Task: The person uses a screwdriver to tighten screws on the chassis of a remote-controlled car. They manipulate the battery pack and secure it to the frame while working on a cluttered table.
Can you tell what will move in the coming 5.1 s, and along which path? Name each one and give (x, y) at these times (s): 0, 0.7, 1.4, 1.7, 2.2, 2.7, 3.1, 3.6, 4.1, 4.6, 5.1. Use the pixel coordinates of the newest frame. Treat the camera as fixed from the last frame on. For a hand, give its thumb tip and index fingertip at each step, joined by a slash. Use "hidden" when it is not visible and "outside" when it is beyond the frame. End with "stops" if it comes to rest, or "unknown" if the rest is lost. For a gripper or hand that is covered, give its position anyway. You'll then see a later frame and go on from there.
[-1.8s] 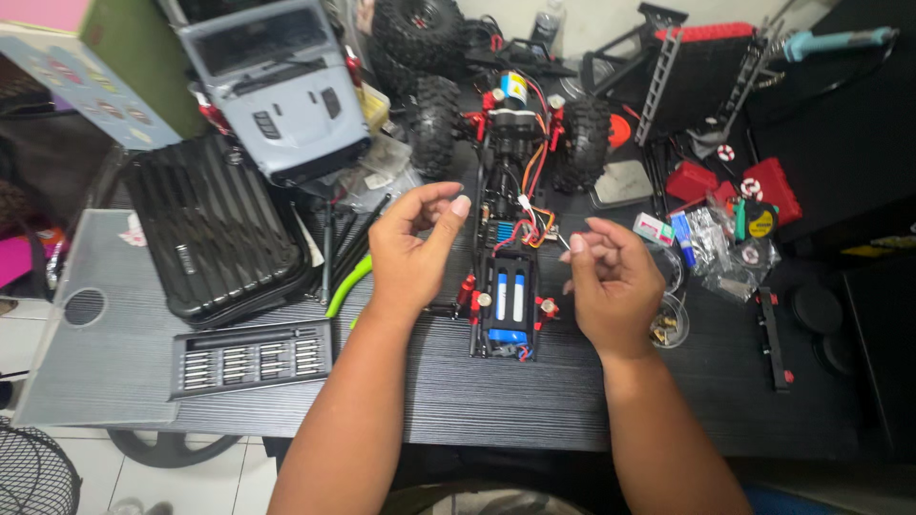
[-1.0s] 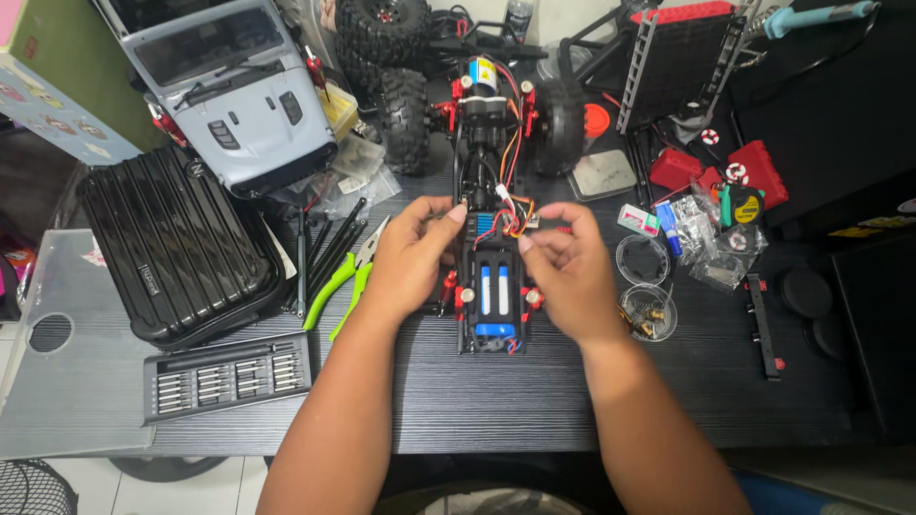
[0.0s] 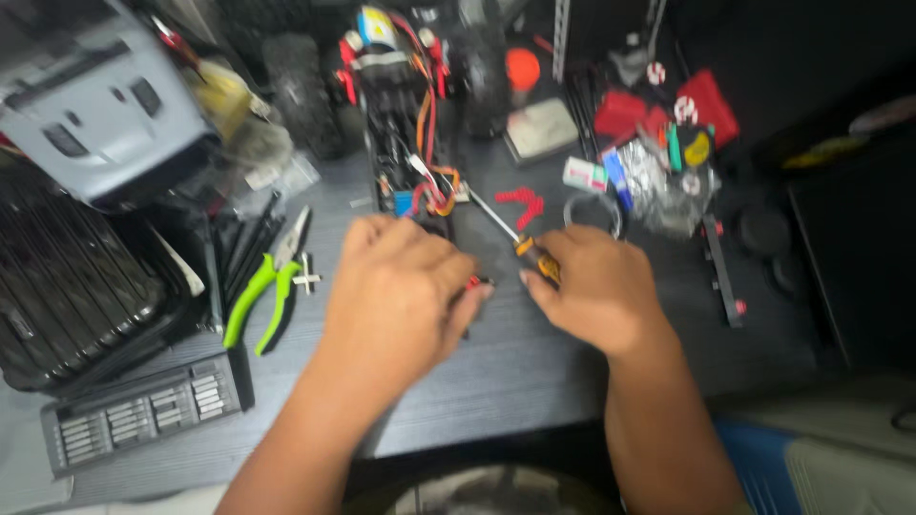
orange and brown screwdriver: (525, 248) (538, 285) (545, 326) (544, 334) (549, 355) (528, 372) (559, 340) (546, 300) (542, 296) (500, 399) (480, 400)
RC car chassis with blue battery: (411, 169) (411, 169) (400, 179) (404, 172) (405, 163) (400, 171) (396, 168) (390, 173) (391, 180) (395, 179) (401, 175)
left hand: (484, 291)/(469, 277) (462, 373)/(451, 379) (436, 336)/(419, 355) (442, 335)/(429, 356) (440, 332)/(426, 345) (446, 328)/(429, 340) (458, 340)/(427, 359) (461, 337)/(425, 353) (458, 332)/(426, 341) (445, 327)/(431, 330) (439, 332)/(434, 329)
right hand: (527, 277)/(542, 252) (554, 311)/(558, 281) (560, 348)/(564, 320) (558, 348)/(565, 322) (567, 381)/(567, 355) (540, 400)/(528, 399) (566, 376)/(568, 346) (551, 320)/(565, 304) (546, 321)/(561, 298) (515, 428)/(495, 429) (493, 425)/(473, 430)

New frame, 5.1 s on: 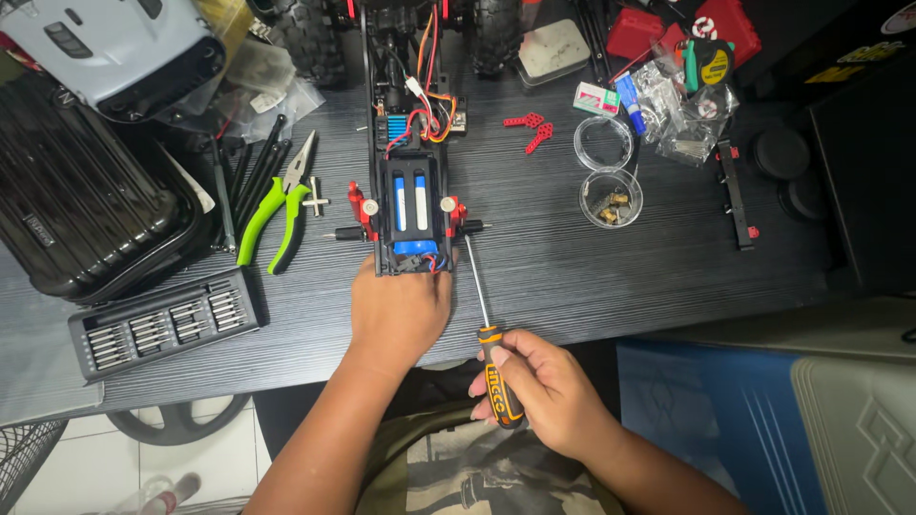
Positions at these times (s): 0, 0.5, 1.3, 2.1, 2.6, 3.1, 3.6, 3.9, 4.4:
orange and brown screwdriver: (488, 330) (484, 334) (480, 336) (477, 341) (471, 342) (466, 344) (454, 342) (458, 343) (462, 345)
left hand: (447, 262)/(442, 260) (453, 255)/(444, 253) (455, 258)/(446, 250) (454, 254)/(448, 254) (459, 250)/(465, 253) (477, 264)/(458, 281) (470, 257)/(469, 255) stops
right hand: (501, 352)/(482, 360) (494, 359)/(475, 365) (489, 359)/(472, 366) (497, 348)/(460, 360) (479, 354)/(456, 364) (459, 365)/(458, 365) (469, 405)/(440, 382) (470, 409)/(442, 394) (475, 401)/(447, 389)

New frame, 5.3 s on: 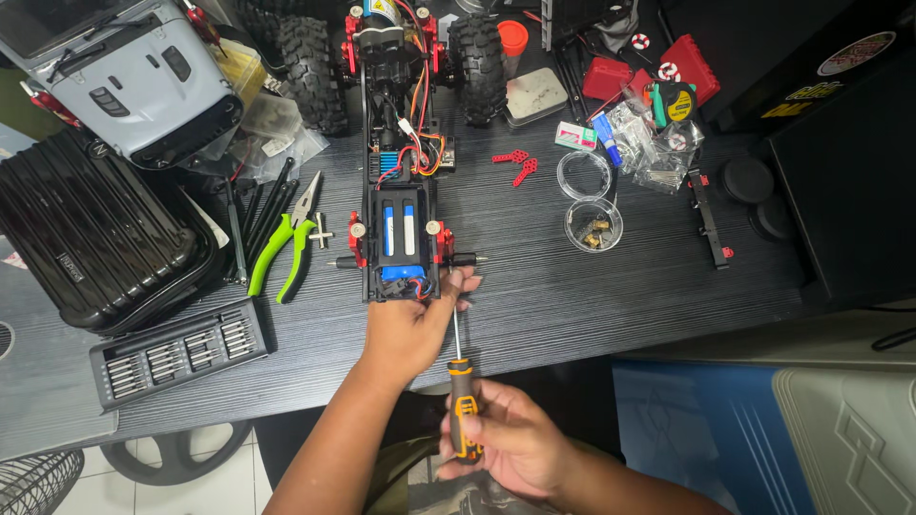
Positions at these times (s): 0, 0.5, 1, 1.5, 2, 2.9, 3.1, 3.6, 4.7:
left hand: (457, 275)/(465, 268) (450, 275)/(464, 266) (448, 276)/(459, 261) (448, 276)/(456, 263) (442, 281)/(452, 267) (439, 276)/(446, 261) stops
right hand: (469, 420)/(449, 404) (481, 407)/(445, 397) (458, 414)/(438, 401) (457, 388)/(428, 393) (452, 385)/(422, 382) (472, 373)/(438, 394) (468, 374)/(438, 394) (460, 367)/(435, 385) (462, 377)/(432, 390)

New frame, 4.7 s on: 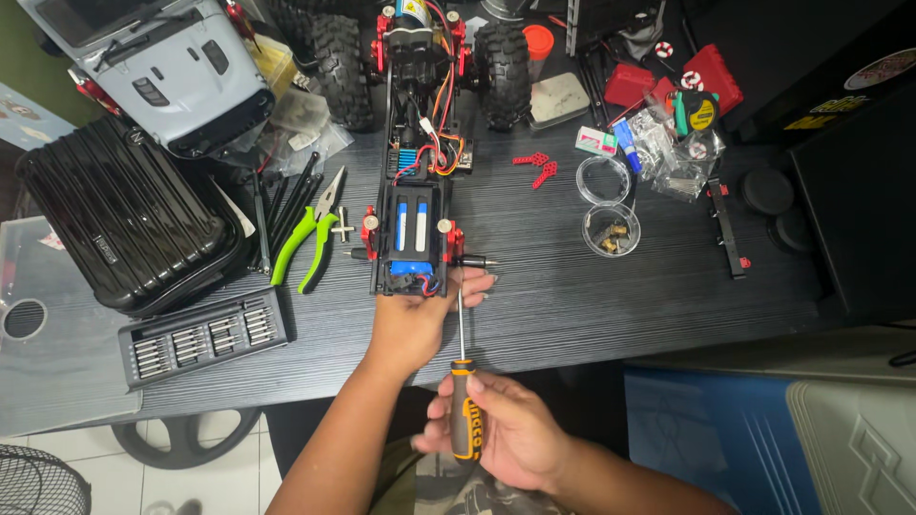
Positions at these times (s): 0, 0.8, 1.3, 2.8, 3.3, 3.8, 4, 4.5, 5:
right hand: (476, 378)/(445, 390) (463, 383)/(447, 385) (476, 376)/(437, 389) (464, 377)/(449, 383) (472, 379)/(440, 393) (478, 386)/(426, 384) (472, 383)/(442, 392) (475, 388)/(427, 385) (468, 376)/(433, 379)

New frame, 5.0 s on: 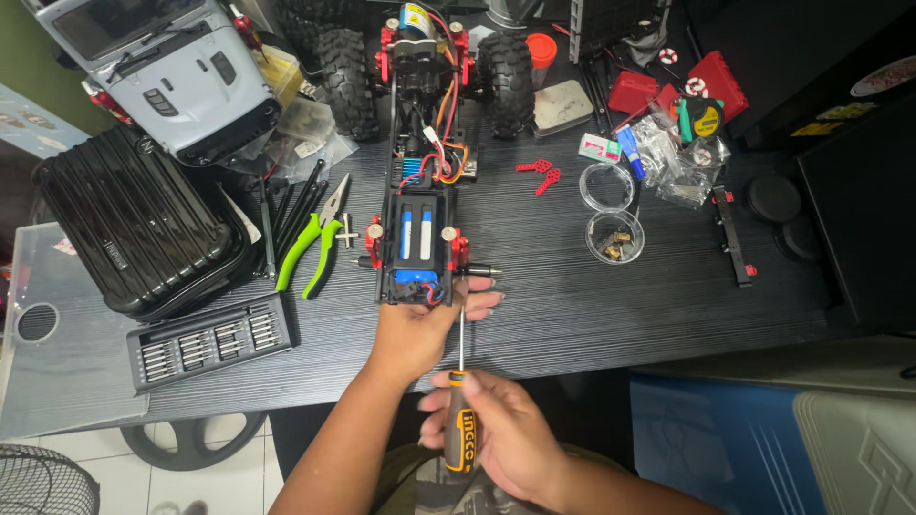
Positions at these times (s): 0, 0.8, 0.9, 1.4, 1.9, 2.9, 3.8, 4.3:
orange and brown screwdriver: (461, 373) (464, 375) (466, 376) (460, 376) (465, 376) (473, 377) (483, 387) (483, 384)
left hand: (463, 284)/(471, 270) (465, 290)/(472, 272) (465, 293)/(474, 276) (462, 288)/(468, 268) (461, 296)/(471, 272) (465, 300)/(471, 284) (456, 289)/(462, 261) (447, 316)/(450, 297)
right hand: (470, 378)/(435, 382) (483, 382)/(449, 392) (470, 386)/(459, 389) (473, 389)/(442, 400) (474, 392)/(444, 396) (496, 367)/(448, 387) (496, 402)/(467, 423) (494, 399)/(464, 412)

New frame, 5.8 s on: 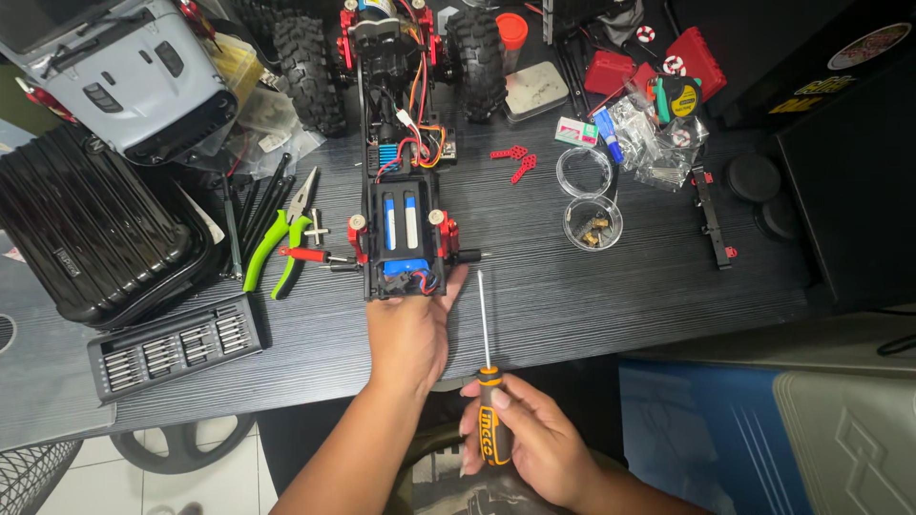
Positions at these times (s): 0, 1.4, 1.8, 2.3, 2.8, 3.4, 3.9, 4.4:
left hand: (435, 268)/(428, 245) (451, 271)/(441, 250) (451, 268)/(439, 245) (451, 267)/(443, 246) (456, 281)/(453, 255) (455, 276)/(451, 267) (455, 283)/(452, 273) (453, 283)/(449, 279)
right hand: (501, 395)/(468, 392) (493, 385)/(463, 388) (494, 385)/(461, 389) (510, 370)/(474, 394) (494, 361)/(474, 380) (497, 363)/(450, 389) (508, 373)/(467, 391) (513, 374)/(479, 396)

